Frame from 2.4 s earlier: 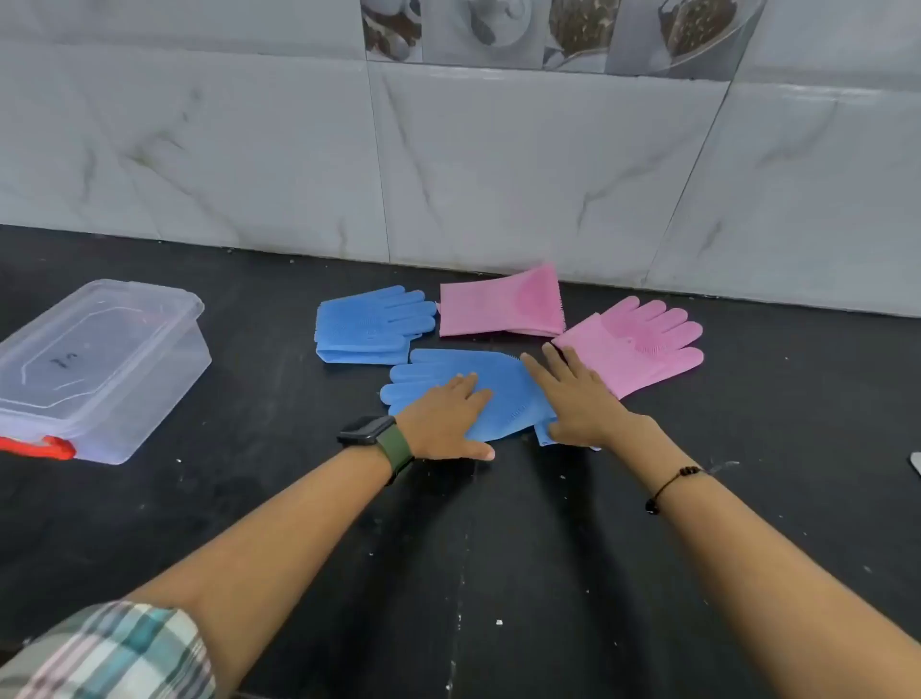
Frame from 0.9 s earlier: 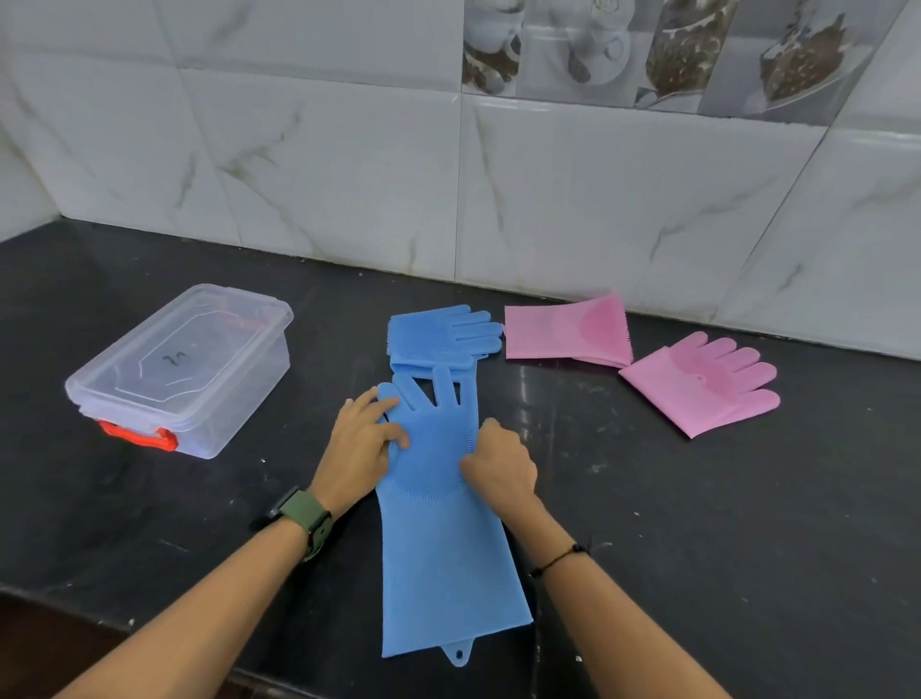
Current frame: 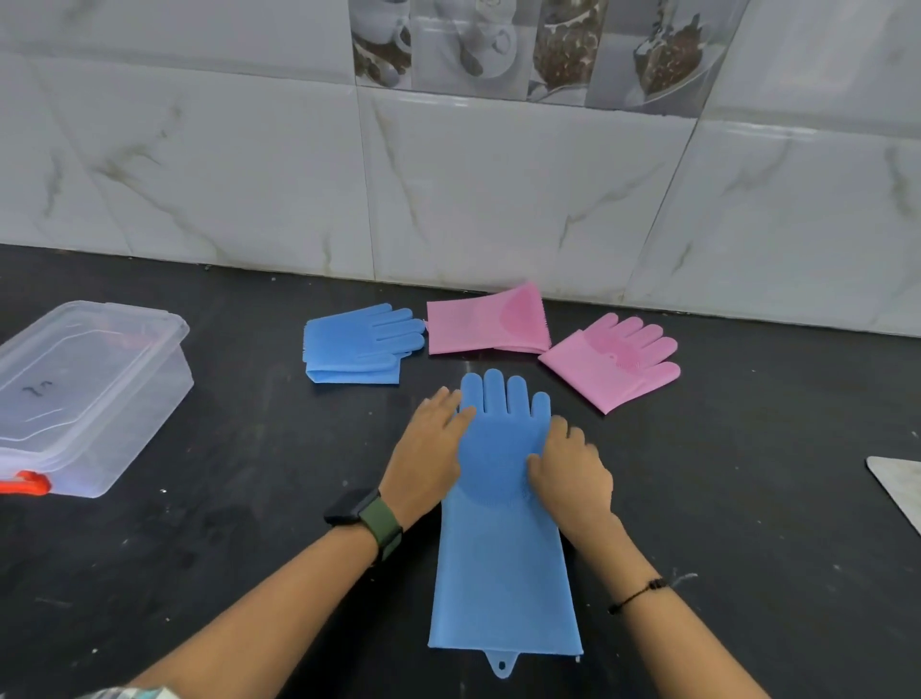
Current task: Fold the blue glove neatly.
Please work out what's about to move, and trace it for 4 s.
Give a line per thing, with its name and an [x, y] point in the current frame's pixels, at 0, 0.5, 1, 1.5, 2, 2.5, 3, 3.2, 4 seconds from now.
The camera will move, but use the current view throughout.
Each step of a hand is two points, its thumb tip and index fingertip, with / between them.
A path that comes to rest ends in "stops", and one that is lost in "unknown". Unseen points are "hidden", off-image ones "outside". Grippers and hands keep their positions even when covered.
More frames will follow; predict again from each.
blue silicone glove: [501, 516] [506, 575] stops
blue silicone glove: [358, 344] [358, 344] [358, 344] [364, 340] [336, 358] [458, 418] [507, 475] [508, 469] [500, 463]
left hand: [440, 437]/[465, 399] [491, 472]/[479, 424] [344, 366]/[356, 341] [357, 366]/[350, 331] [304, 361]/[323, 369] [396, 383]/[440, 384] [474, 445]/[482, 427] [471, 442]/[476, 416] [459, 418]/[455, 419]
right hand: [545, 453]/[554, 431] [493, 439]/[507, 400] [395, 375]/[396, 358] [381, 369]/[378, 369] [425, 334]/[425, 338] [482, 396]/[480, 405] [541, 468]/[537, 421] [546, 455]/[538, 402] [553, 436]/[556, 395]

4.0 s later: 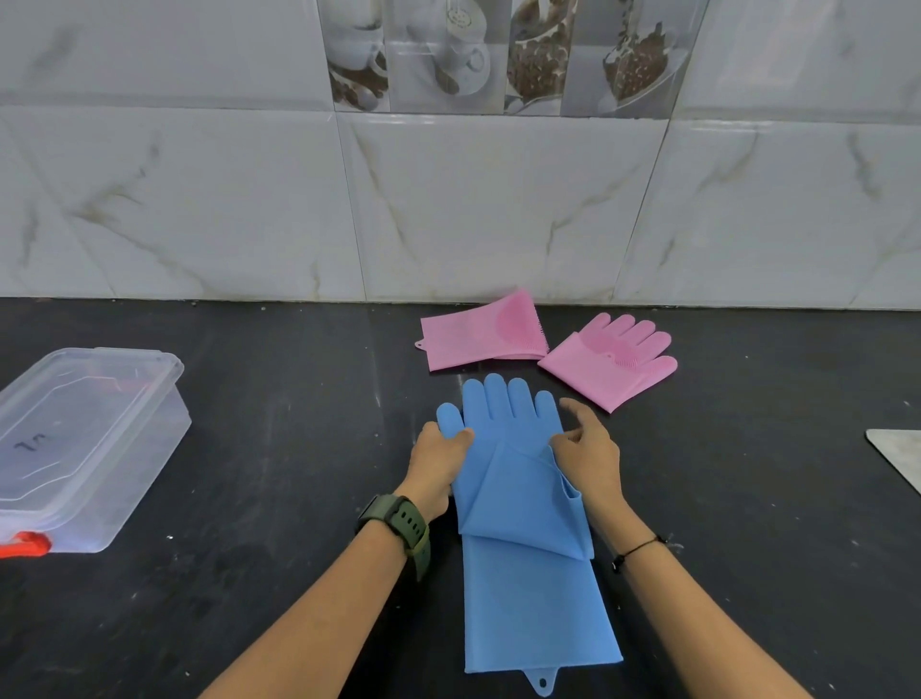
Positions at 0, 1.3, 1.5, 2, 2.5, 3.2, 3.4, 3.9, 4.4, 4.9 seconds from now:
blue silicone glove: [530, 579] [530, 579] [530, 579] [530, 579] hidden hidden hidden hidden hidden [504, 475]
blue silicone glove: [514, 473] [513, 484] [512, 497] [523, 544] [532, 555] [537, 560] [537, 566] [526, 545] [528, 543] [519, 467]
left hand: [468, 431]/[464, 433] [485, 496]/[496, 432] [491, 516]/[508, 509] [470, 629]/[504, 600] [490, 651]/[508, 594] [467, 664]/[486, 620] [457, 679]/[476, 633] [445, 580]/[487, 550] [441, 616]/[471, 594] [450, 504]/[455, 519]
right hand: [564, 440]/[561, 399] [564, 504]/[542, 497] [563, 530]/[577, 540] [562, 622]/[534, 612] [566, 649]/[562, 650] [585, 686]/outside [587, 669]/[590, 677] [608, 571]/[554, 558] [595, 602]/[577, 591] [579, 486]/[584, 501]

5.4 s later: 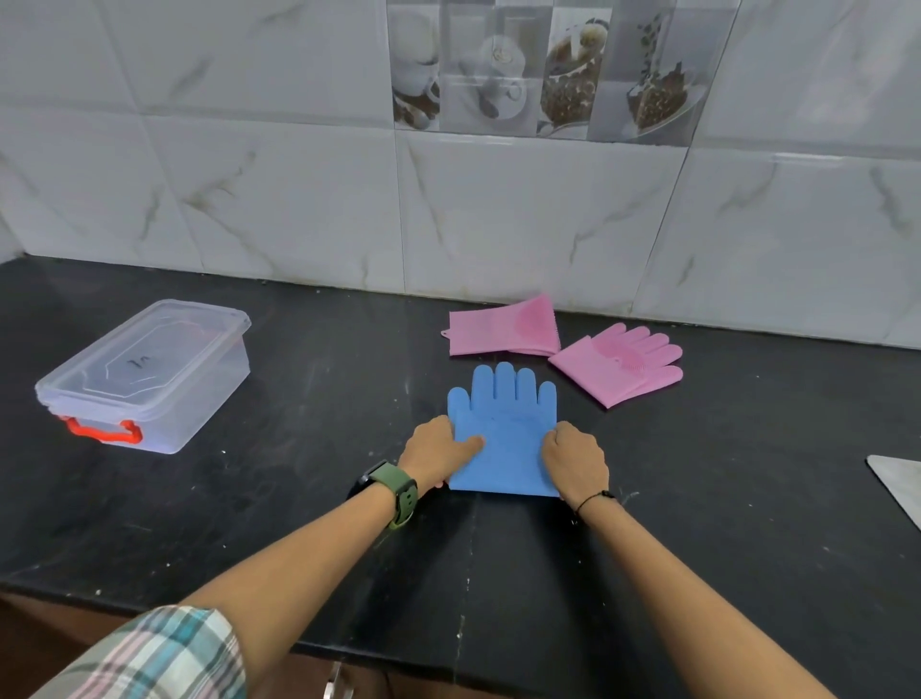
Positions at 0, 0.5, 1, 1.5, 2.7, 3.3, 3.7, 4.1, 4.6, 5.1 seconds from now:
blue silicone glove: [504, 454] [503, 451] [505, 454] [507, 456] [503, 400] [505, 393] [506, 397] [505, 397] [488, 393] [328, 411]
blue silicone glove: [504, 425] [504, 423] [505, 426] [506, 425] [503, 400] [505, 393] [506, 397] [505, 397] [488, 393] [328, 411]
left hand: [474, 433]/[458, 446] [466, 433]/[455, 443] [441, 447]/[477, 433] [454, 444]/[482, 424] [469, 387]/[470, 385] [472, 366]/[462, 379] [467, 368]/[453, 381] [491, 368]/[471, 376] [472, 377]/[466, 383] [303, 412]/[298, 418]
right hand: [557, 435]/[559, 453] [560, 438]/[559, 452] [557, 459]/[541, 445] [553, 457]/[523, 424] [541, 385]/[550, 399] [538, 371]/[551, 366] [537, 370]/[555, 379] [527, 370]/[542, 384] [511, 375]/[518, 380] [341, 382]/[344, 381]

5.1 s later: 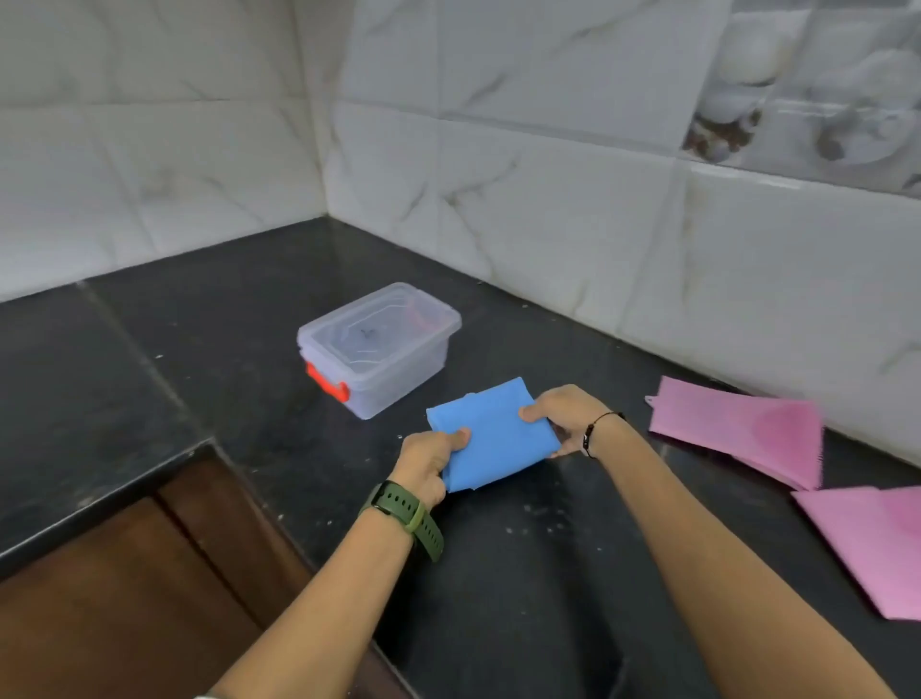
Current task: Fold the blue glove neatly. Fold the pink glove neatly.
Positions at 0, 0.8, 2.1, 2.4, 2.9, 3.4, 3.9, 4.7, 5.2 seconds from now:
blue silicone glove: [492, 434] [444, 441] [423, 442] stops
blue silicone glove: [492, 434] [444, 441] [423, 442] stops
pink silicone glove: [741, 429] [741, 429] [741, 429] [741, 429] [741, 429] [738, 418] [756, 418] [677, 523] [668, 561]
left hand: [474, 437]/[466, 437] [419, 443]/[383, 444] [585, 435]/[576, 385] [699, 454]/[695, 407] [719, 465]/[737, 428] [697, 418]/[703, 413] [747, 437]/[741, 436] [696, 597]/[691, 590] [680, 561]/[683, 545]
right hand: [518, 418]/[521, 417] [469, 415]/[481, 413] [608, 416]/[601, 390] [753, 459]/[750, 432] [798, 476]/[799, 455] [748, 452]/[746, 476] [814, 402]/[761, 396] [742, 494]/[739, 491] [748, 529]/[785, 491]

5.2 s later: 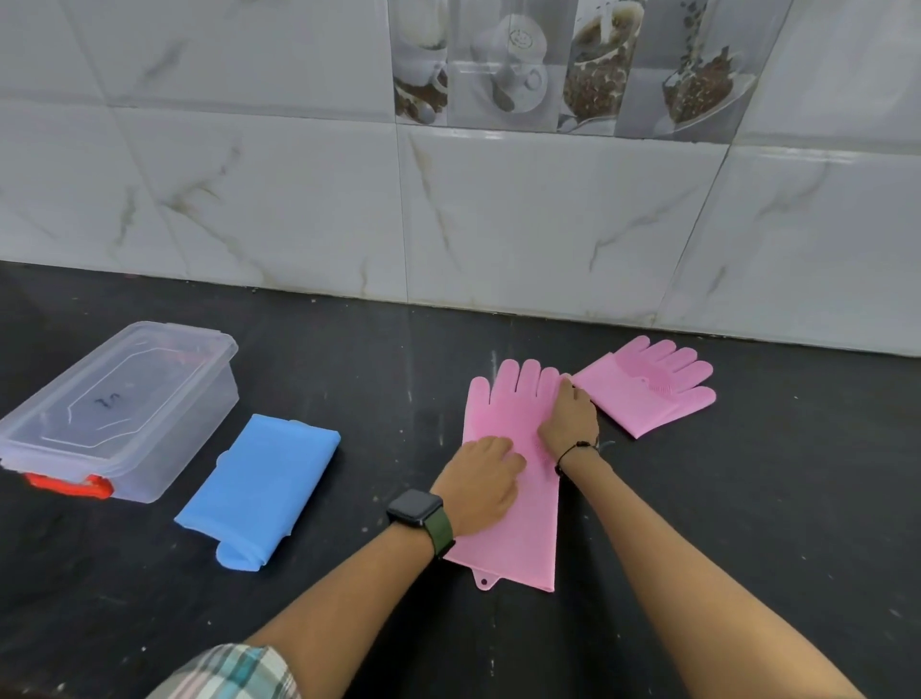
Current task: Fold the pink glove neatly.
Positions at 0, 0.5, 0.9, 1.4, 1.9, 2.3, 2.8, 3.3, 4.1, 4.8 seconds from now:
pink silicone glove: [511, 476] [507, 477] [497, 483] [493, 489] stops
pink silicone glove: [643, 385] [643, 385] [643, 385] [643, 385] [645, 386] [650, 394] [636, 384] [644, 360] [564, 398] [484, 476]
left hand: [514, 473]/[514, 458] [460, 435]/[485, 403] [448, 437]/[458, 418] [490, 438]/[486, 405] [585, 381]/[590, 372] [636, 385]/[655, 361] [680, 388]/[671, 380] [641, 334]/[647, 338] [536, 347]/[557, 319] [455, 396]/[471, 359]
right hand: [553, 422]/[566, 381] [558, 417]/[556, 381] [538, 420]/[537, 394] [501, 430]/[508, 403] [688, 412]/[691, 413] [690, 401]/[703, 396] [679, 376]/[688, 381] [661, 378]/[654, 378] [601, 378]/[596, 364] [530, 435]/[531, 366]

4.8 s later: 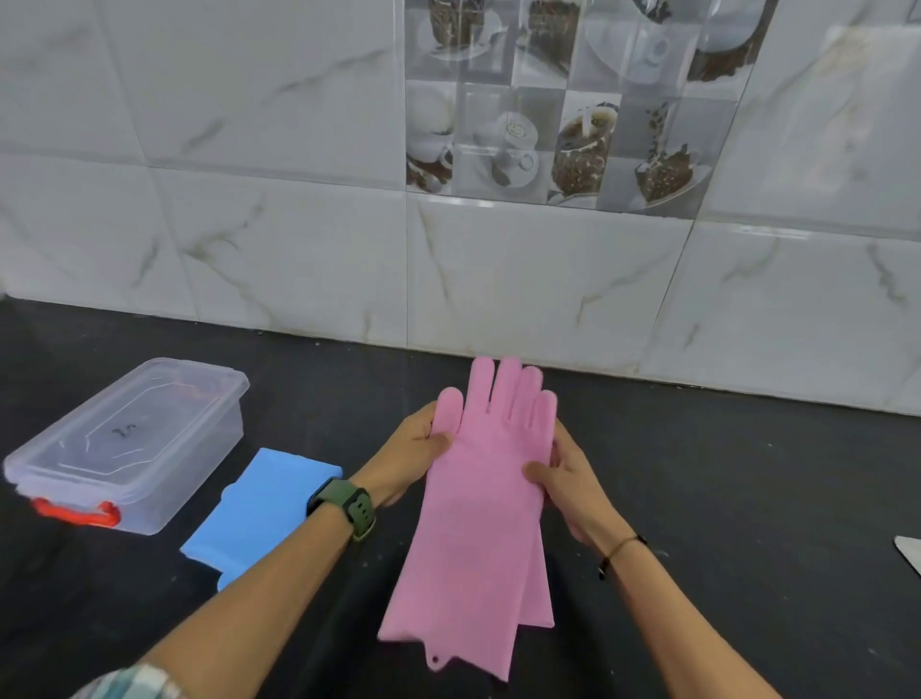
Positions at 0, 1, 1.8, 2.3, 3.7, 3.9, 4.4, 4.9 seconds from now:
pink silicone glove: [535, 591] [535, 591] [535, 591] [535, 591] [535, 591] [535, 591] [487, 522] [489, 530]
left hand: [454, 433]/[469, 399] [437, 447]/[436, 450] [445, 417]/[434, 410] [460, 410]/[464, 421] [473, 407]/[479, 403] [439, 477]/[439, 476] [440, 534]/[442, 543] [419, 549]/[432, 551]
right hand: [523, 470]/[525, 405] [529, 466]/[522, 456] [532, 455]/[529, 442] [534, 458]/[533, 455] [549, 456]/[545, 456] [548, 490]/[545, 510] [534, 555]/[554, 578] [544, 580]/[547, 570]

